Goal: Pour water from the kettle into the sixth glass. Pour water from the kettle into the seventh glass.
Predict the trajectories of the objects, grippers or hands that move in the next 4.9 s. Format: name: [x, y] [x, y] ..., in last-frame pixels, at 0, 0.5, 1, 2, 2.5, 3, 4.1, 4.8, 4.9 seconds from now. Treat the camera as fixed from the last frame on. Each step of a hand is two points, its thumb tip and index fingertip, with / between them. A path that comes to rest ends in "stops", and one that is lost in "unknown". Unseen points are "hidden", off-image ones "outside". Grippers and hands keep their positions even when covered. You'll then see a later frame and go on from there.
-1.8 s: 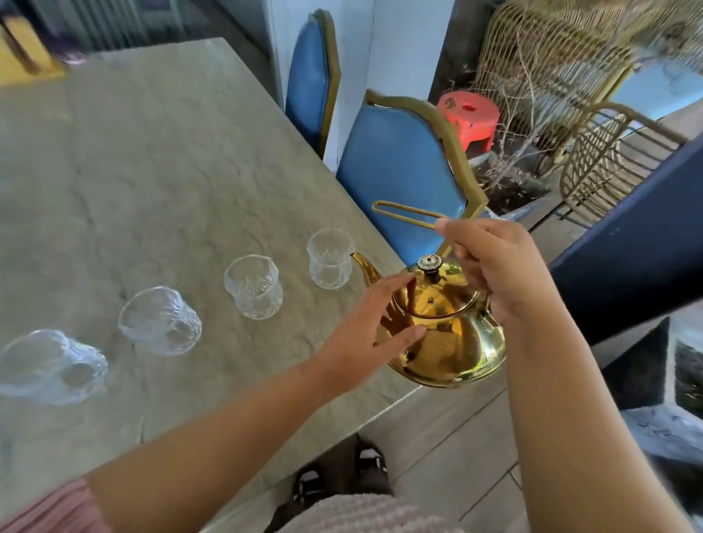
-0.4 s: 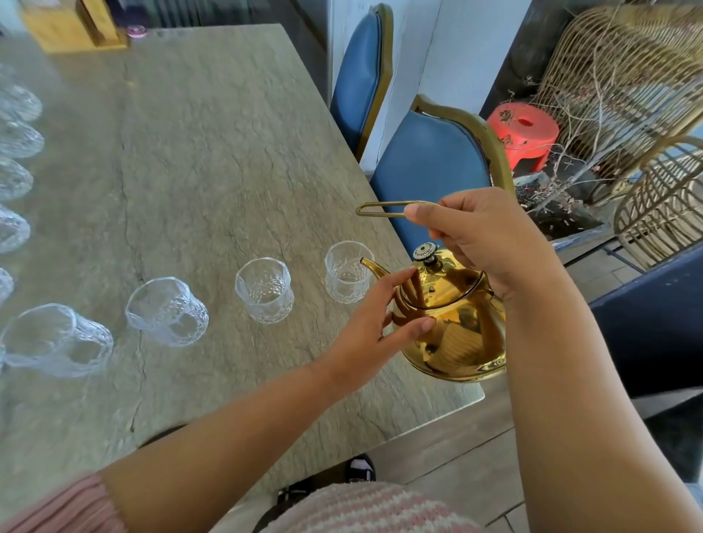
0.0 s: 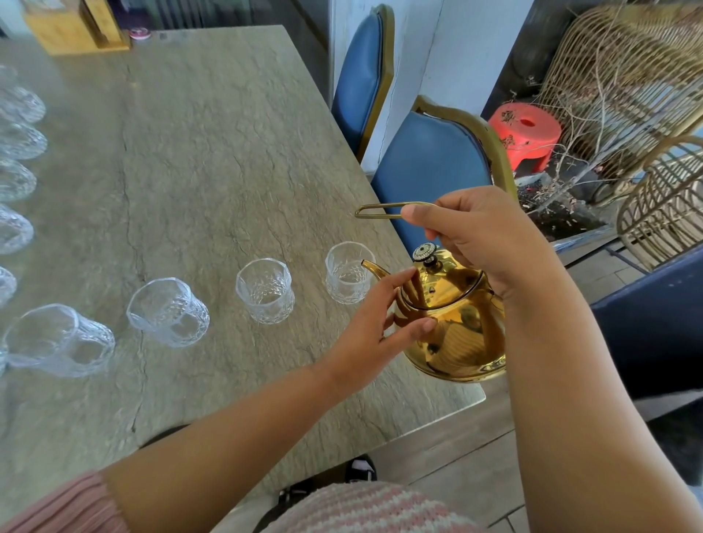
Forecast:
gold metal kettle: [451, 314] [453, 312] [452, 309] [462, 325] [478, 337] [383, 389] [296, 371] [301, 354] [302, 354]
left hand: [430, 322]/[416, 275] [433, 319]/[417, 273] [432, 317]/[416, 273] [446, 331]/[430, 277] [458, 336]/[439, 274] [369, 388]/[367, 305] [290, 380]/[295, 304] [298, 366]/[298, 294] [299, 365]/[299, 293]
right hand: [402, 201]/[422, 238] [399, 198]/[420, 235] [395, 196]/[415, 233] [444, 217]/[480, 255] [484, 222]/[533, 269] [379, 254]/[432, 313] [250, 240]/[269, 284] [238, 223]/[252, 263] [236, 224]/[250, 262]

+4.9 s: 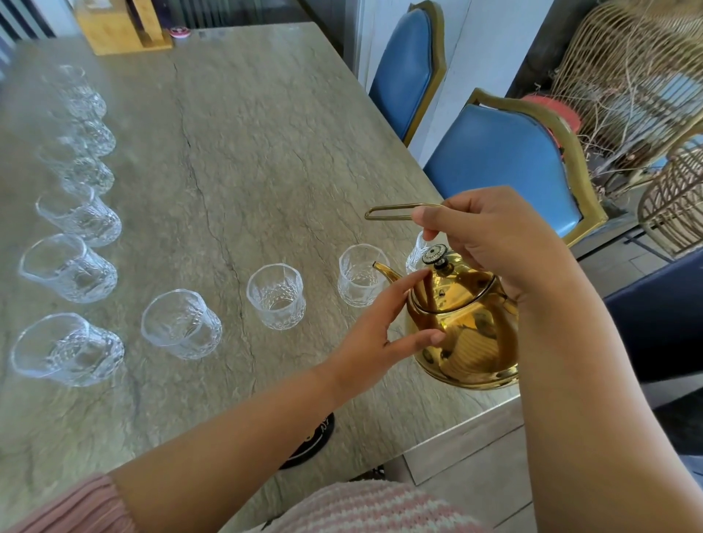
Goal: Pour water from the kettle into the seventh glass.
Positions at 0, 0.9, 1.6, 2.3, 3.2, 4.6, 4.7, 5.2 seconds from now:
gold metal kettle: [460, 321] [461, 319] [468, 319] [480, 325] [417, 356] [333, 359] [334, 357] [339, 354]
left hand: [440, 334]/[429, 270] [446, 334]/[431, 271] [445, 335]/[434, 272] [453, 337]/[440, 271] [393, 358]/[379, 291] [329, 371]/[321, 297] stops
right hand: [411, 204]/[418, 239] [400, 207]/[406, 238] [400, 207]/[405, 238] [444, 214]/[471, 249] [396, 229]/[441, 268] [261, 237]/[290, 278] [256, 237]/[285, 277] [248, 238]/[273, 277]

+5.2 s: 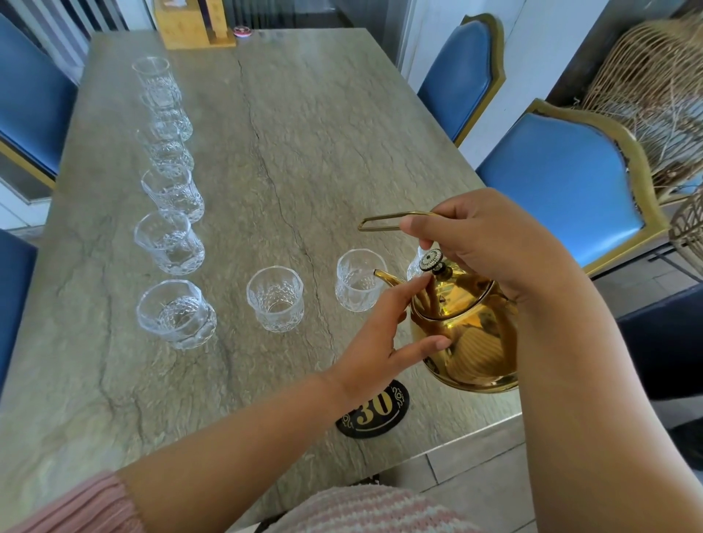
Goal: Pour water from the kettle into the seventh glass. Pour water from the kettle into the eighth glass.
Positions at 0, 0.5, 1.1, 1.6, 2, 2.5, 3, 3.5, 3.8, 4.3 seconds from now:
gold metal kettle: [464, 324] [463, 325] [464, 323] [468, 319] [473, 320] [483, 332] [491, 367] [359, 417] [322, 405] [322, 377]
left hand: [447, 340]/[426, 280] [448, 339]/[425, 279] [443, 338]/[427, 278] [446, 335]/[428, 274] [450, 334]/[433, 272] [452, 336]/[444, 275] [458, 365]/[448, 299] [341, 416]/[356, 332] [311, 409]/[323, 323] [316, 392]/[318, 306]
right hand: [399, 214]/[418, 250] [395, 214]/[414, 250] [394, 214]/[412, 248] [395, 212]/[408, 244] [403, 211]/[412, 245] [456, 216]/[484, 252] [470, 239]/[510, 279] [349, 264]/[377, 320] [289, 252]/[312, 307] [257, 236]/[290, 283]

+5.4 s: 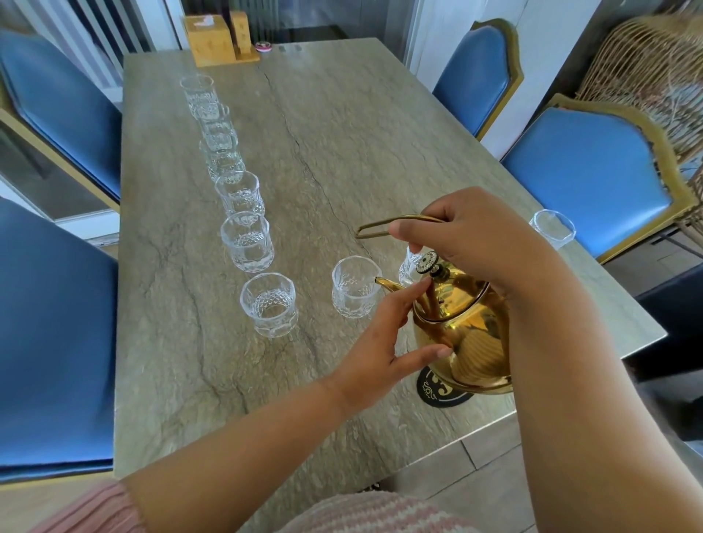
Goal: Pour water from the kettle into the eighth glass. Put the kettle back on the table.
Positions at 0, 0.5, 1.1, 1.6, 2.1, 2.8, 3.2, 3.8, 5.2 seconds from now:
gold metal kettle: [464, 327] [462, 324] [461, 325] [460, 324] [459, 326] [455, 364] [431, 452] outside [139, 430]
left hand: [448, 347]/[431, 278] [453, 344]/[427, 278] [452, 346]/[426, 279] [452, 346]/[427, 278] [449, 348]/[424, 279] [426, 369]/[438, 295] [409, 415]/[426, 368] [333, 487]/[349, 458] [158, 425]/[228, 385]
right hand: [387, 219]/[405, 249] [379, 217]/[400, 247] [373, 218]/[395, 250] [370, 218]/[392, 249] [370, 218]/[390, 248] [440, 238]/[467, 287] [435, 327]/[420, 333] [358, 438]/[351, 465] [180, 381]/[164, 393]

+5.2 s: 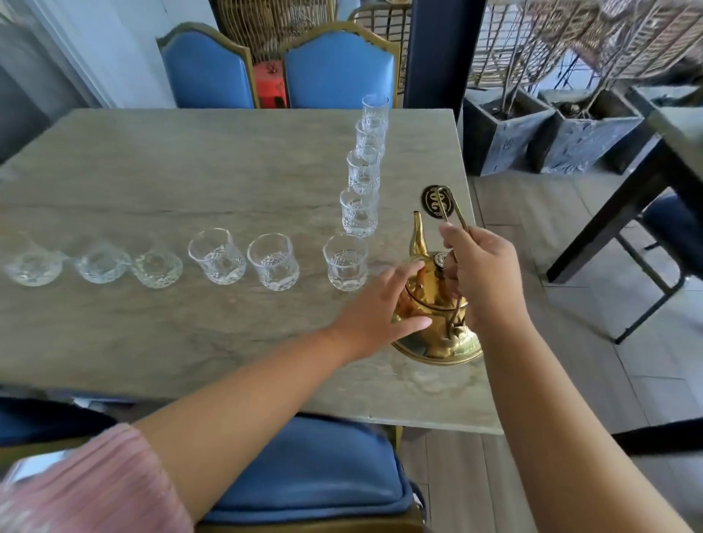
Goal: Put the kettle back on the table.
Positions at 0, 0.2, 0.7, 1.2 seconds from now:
gold metal kettle: [437, 311] [430, 314] [432, 326] [440, 328]
left hand: [430, 317]/[424, 260] [430, 322]/[423, 265] [430, 336]/[428, 279] [431, 341]/[431, 285]
right hand: [443, 227]/[443, 245] [438, 237]/[438, 258] [443, 258]/[446, 286] [448, 256]/[454, 288]

